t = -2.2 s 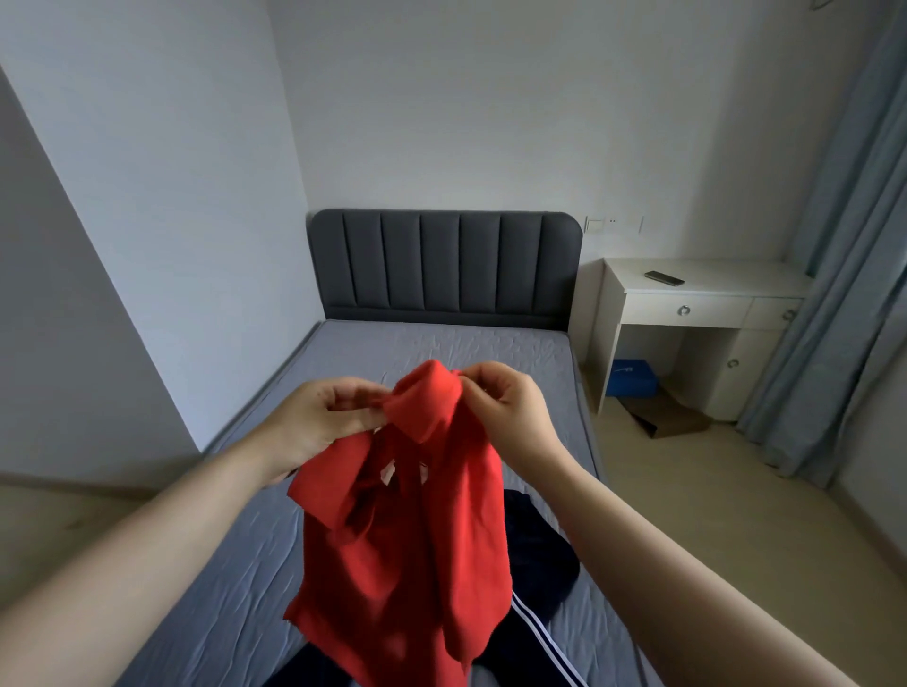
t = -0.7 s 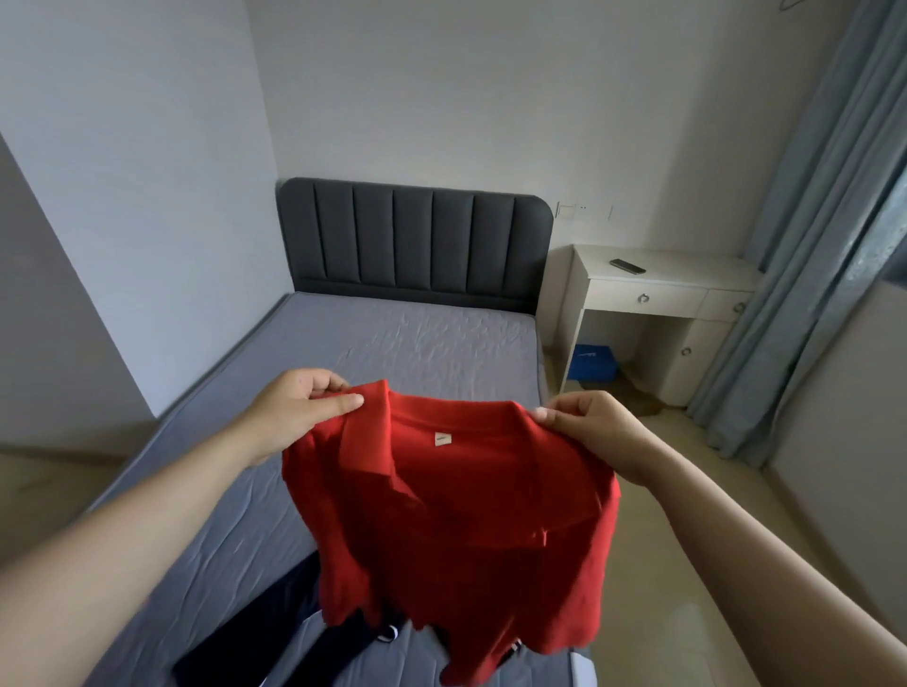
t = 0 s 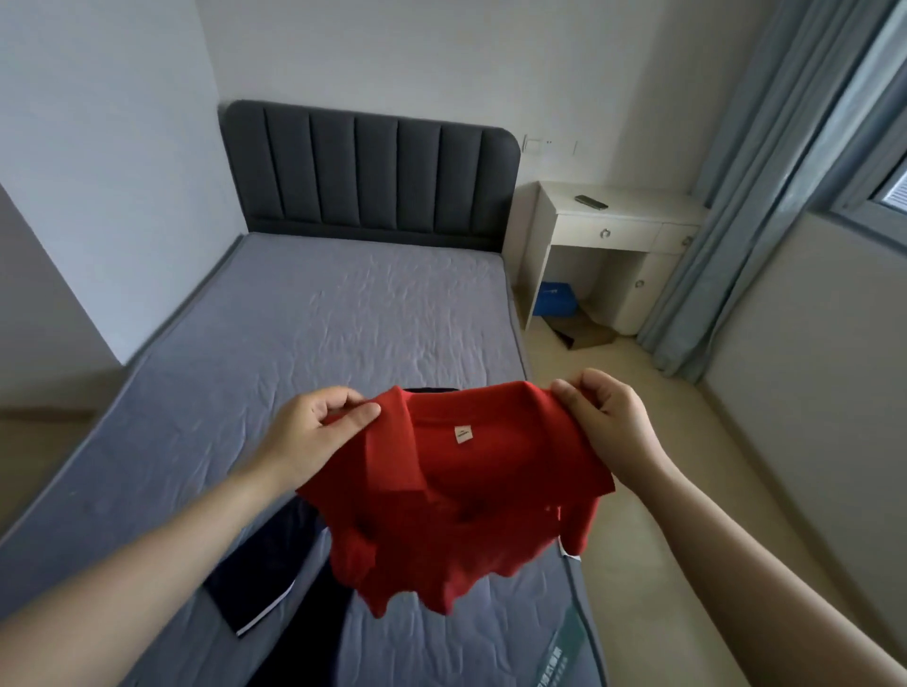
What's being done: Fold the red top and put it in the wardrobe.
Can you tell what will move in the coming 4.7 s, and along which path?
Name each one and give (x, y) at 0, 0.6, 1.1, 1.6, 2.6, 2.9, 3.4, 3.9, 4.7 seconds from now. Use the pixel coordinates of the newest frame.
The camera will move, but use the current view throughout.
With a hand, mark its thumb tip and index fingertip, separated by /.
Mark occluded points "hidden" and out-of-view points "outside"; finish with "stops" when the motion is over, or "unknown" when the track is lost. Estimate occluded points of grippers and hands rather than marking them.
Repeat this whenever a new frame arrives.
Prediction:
red polo shirt: (453, 503) (436, 607) outside (434, 634) (436, 531) (432, 549) (422, 554) (409, 546) (399, 545)
left hand: (380, 409)/(376, 419) (352, 472)/(367, 463) (330, 552)/(342, 536) (370, 500)/(374, 505) (399, 465)/(394, 461) (377, 496)/(375, 490) (358, 545)/(352, 541) (329, 537)/(323, 547) (326, 530)/(336, 528)
right hand: (554, 380)/(561, 404) (551, 435)/(539, 453) (571, 511)/(570, 522) (536, 451)/(550, 478) (462, 453)/(463, 448) (443, 490)/(446, 478) (374, 495)/(370, 490) (372, 501)/(372, 496) (356, 514)/(357, 503)

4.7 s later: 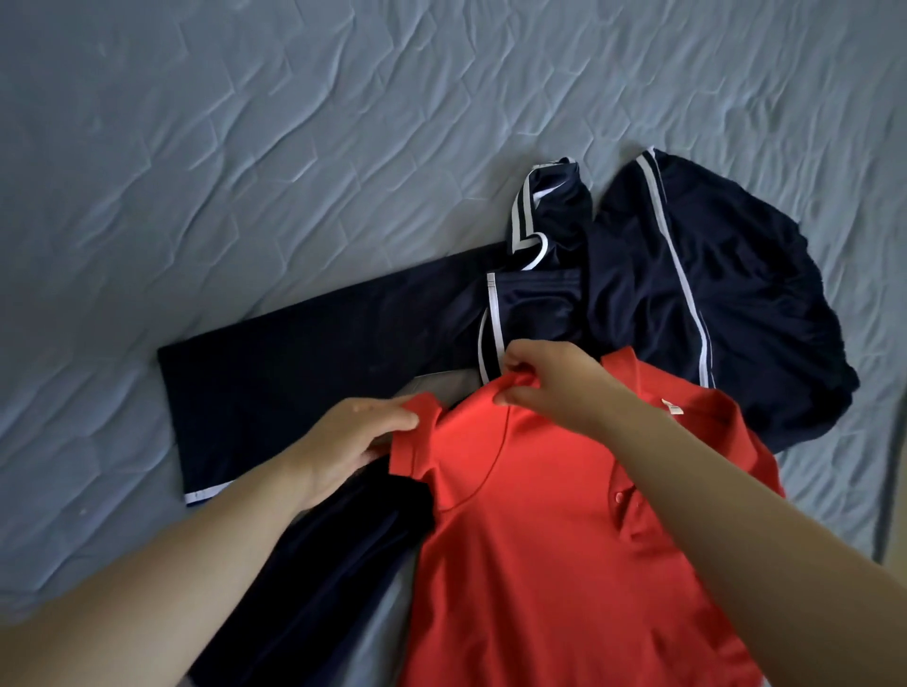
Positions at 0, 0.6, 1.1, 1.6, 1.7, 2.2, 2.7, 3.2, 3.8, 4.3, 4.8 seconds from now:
red polo shirt: (574, 552) (570, 546) (566, 536) (567, 537) (566, 540) (559, 543) (563, 548) (558, 546) (564, 558) (604, 578) (597, 601)
left hand: (423, 423)/(444, 416) (444, 381)/(447, 395) (401, 401)/(386, 439) (428, 385)/(409, 421) (411, 379)/(394, 411) (416, 441)/(402, 448) (456, 455)/(457, 453) (404, 489)/(362, 519) (409, 411)/(411, 406) (528, 446)/(512, 461) (486, 531)/(455, 506)
right hand: (496, 401)/(511, 381) (507, 376)/(516, 375) (516, 334)/(511, 344) (531, 341)/(517, 347) (536, 340)/(522, 345) (509, 335)/(498, 341) (511, 338)/(501, 342) (514, 342)/(502, 347) (520, 390)/(516, 382) (557, 388)/(542, 380) (542, 490)/(562, 473)

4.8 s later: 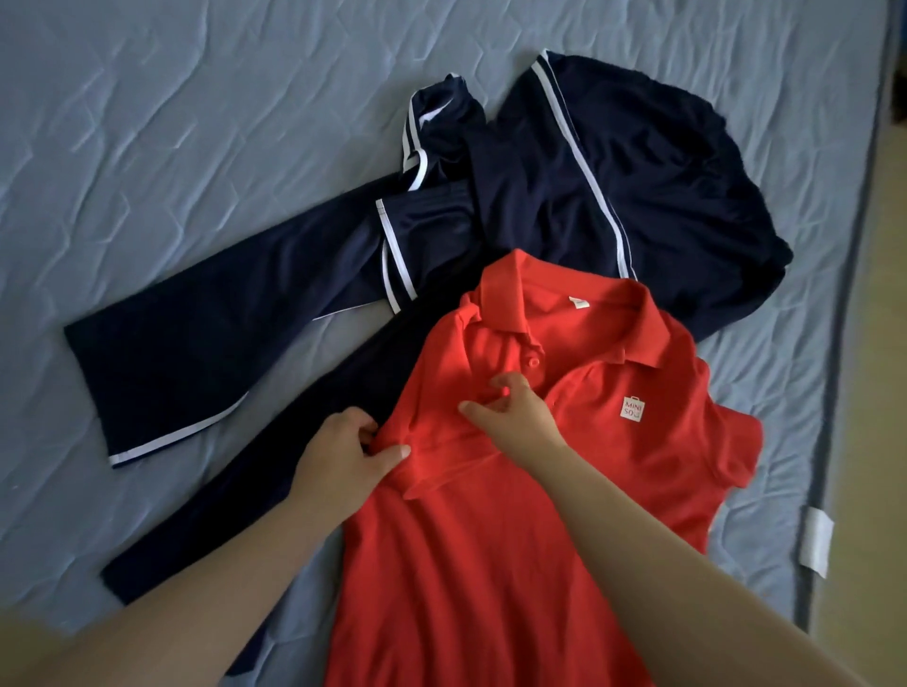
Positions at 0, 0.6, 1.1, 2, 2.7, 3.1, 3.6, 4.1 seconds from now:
red polo shirt: (531, 503) (527, 505) (531, 503) (593, 506) (611, 499) (629, 498) (640, 504) (587, 520)
left hand: (407, 450)/(377, 432) (399, 444)/(385, 454) (414, 438)/(388, 436) (700, 400)/(710, 348) (698, 409)/(678, 376) (723, 345)/(699, 344) (755, 348)/(756, 341) (637, 368)/(633, 364)
right hand: (459, 404)/(486, 388) (481, 366)/(497, 381) (508, 351)/(512, 340) (730, 444)/(731, 455) (749, 461)/(761, 502) (863, 453)/(821, 457) (815, 467)/(877, 454) (675, 522)/(673, 523)

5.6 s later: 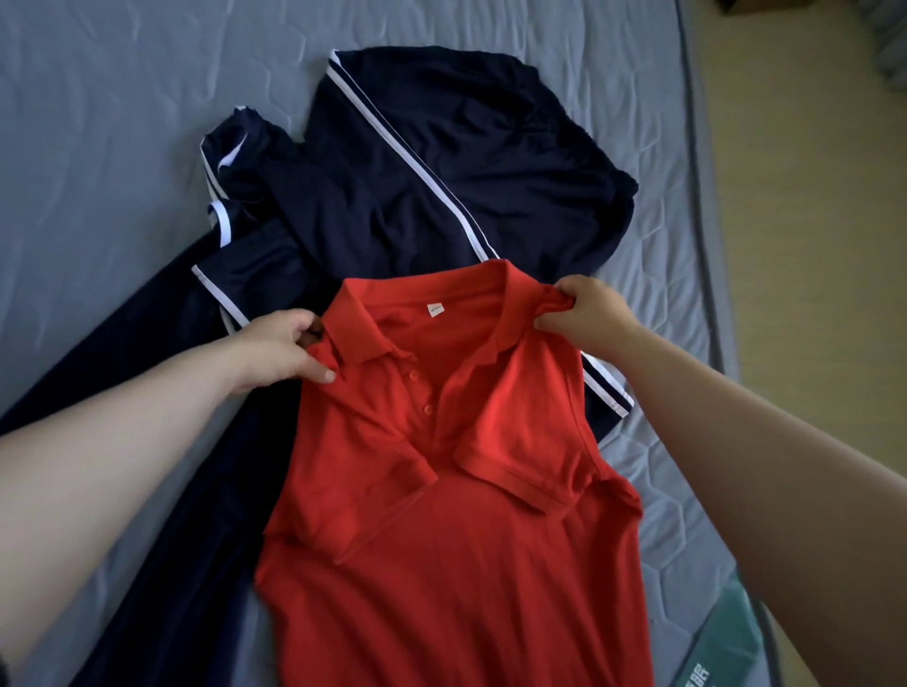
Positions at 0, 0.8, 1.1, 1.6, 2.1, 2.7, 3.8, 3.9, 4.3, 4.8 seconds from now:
red polo shirt: (453, 496) (457, 537) (464, 673) outside outside (462, 549) (467, 545) (464, 544) (460, 536) (447, 550)
left hand: (331, 384)/(341, 348) (276, 350)/(295, 329) (252, 459)/(272, 451) outside (340, 606)/(305, 594) (350, 433)/(302, 402) (325, 630)/(318, 638) (280, 640)/(280, 649) (293, 661)/(271, 653) (270, 681)/outside
right hand: (538, 319)/(548, 310) (573, 357)/(586, 345) (632, 416)/(613, 461) outside (602, 566)/(642, 541) (608, 424)/(620, 420) outside/(421, 623) outside/(425, 622) outside/(424, 631) outside/(493, 661)

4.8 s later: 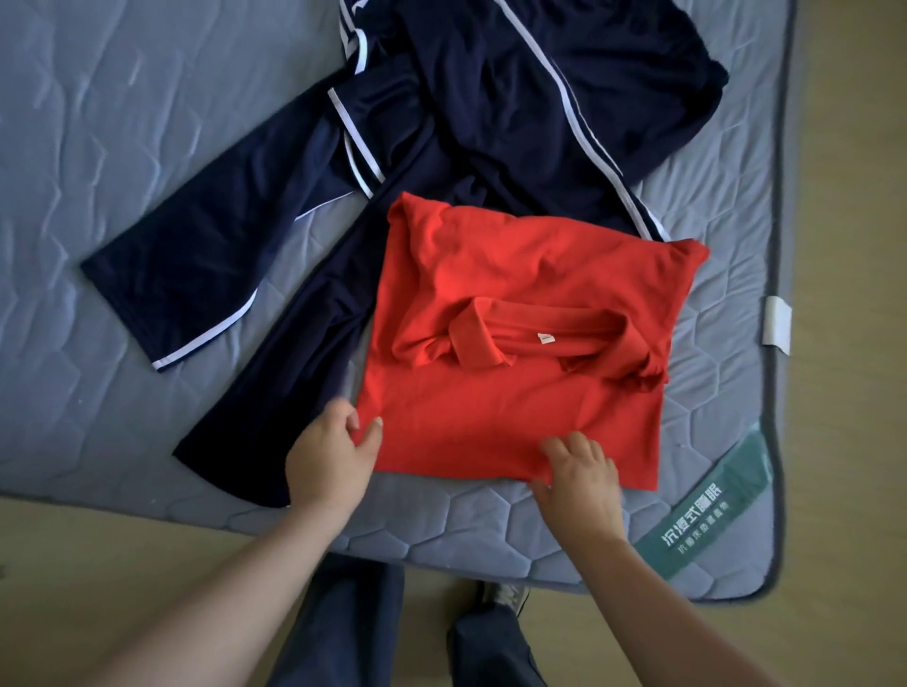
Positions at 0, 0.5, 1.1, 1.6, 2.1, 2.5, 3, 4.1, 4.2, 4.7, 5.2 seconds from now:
red polo shirt: (524, 347) (520, 350) (535, 354) (542, 358) (540, 355) (542, 352) (538, 362) (541, 366) (543, 366) (537, 430) (528, 422)
left hand: (376, 416)/(353, 430) (489, 476)/(482, 442) (499, 480)/(484, 437) (512, 441)/(499, 443) (488, 364)/(476, 311) (459, 368)/(429, 366) (415, 366)/(415, 373) (488, 259)/(471, 242) (490, 268)/(472, 251) (473, 503)/(452, 459) (494, 450)/(477, 381)
right hand: (541, 476)/(545, 449) (627, 441)/(650, 434) (730, 503)/(727, 489) (678, 460)/(685, 441) (620, 379)/(624, 354) (623, 385)/(649, 382) (643, 398)/(651, 410) (637, 286)/(639, 270) (650, 312)/(654, 284) (629, 504)/(615, 469) (550, 439)/(566, 386)

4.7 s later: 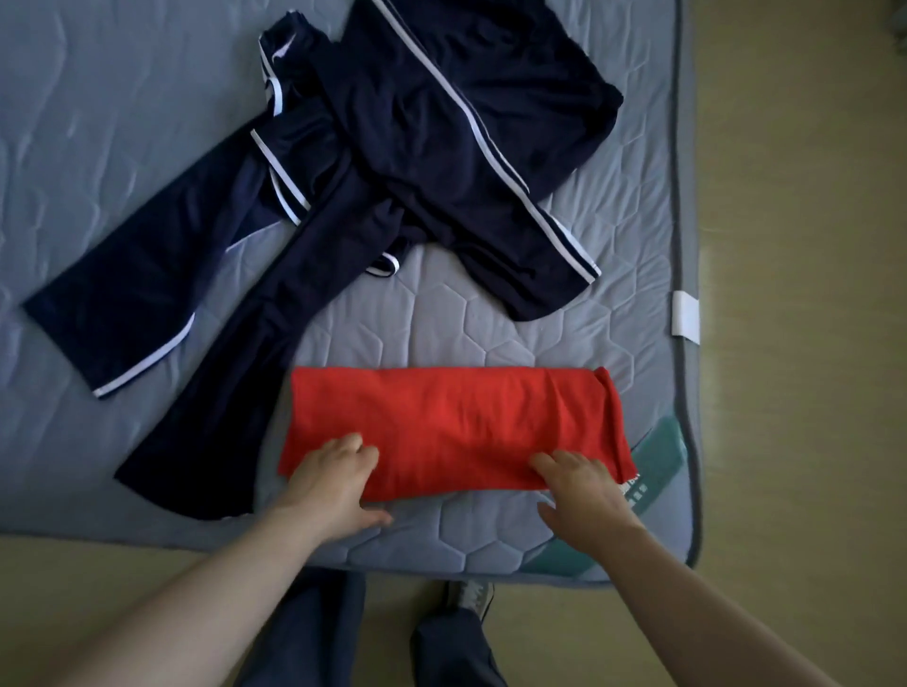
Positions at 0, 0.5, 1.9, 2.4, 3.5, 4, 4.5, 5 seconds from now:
red polo shirt: (453, 429) (452, 423) (456, 425) (451, 420) (335, 401) (351, 405) (360, 413) (327, 363)
left hand: (392, 501)/(374, 462) (420, 452)/(403, 389) (352, 423)/(318, 411) (471, 440)/(460, 408) (246, 402)/(251, 431) (272, 384)/(255, 421) (300, 368)/(299, 396) (231, 288)/(260, 314)
right hand: (540, 491)/(530, 460) (473, 437)/(486, 387) (552, 432)/(595, 423) (561, 408)/(578, 412) (374, 406)/(368, 398) (396, 406)/(446, 387) (387, 419)/(436, 403) (426, 317)/(417, 359)

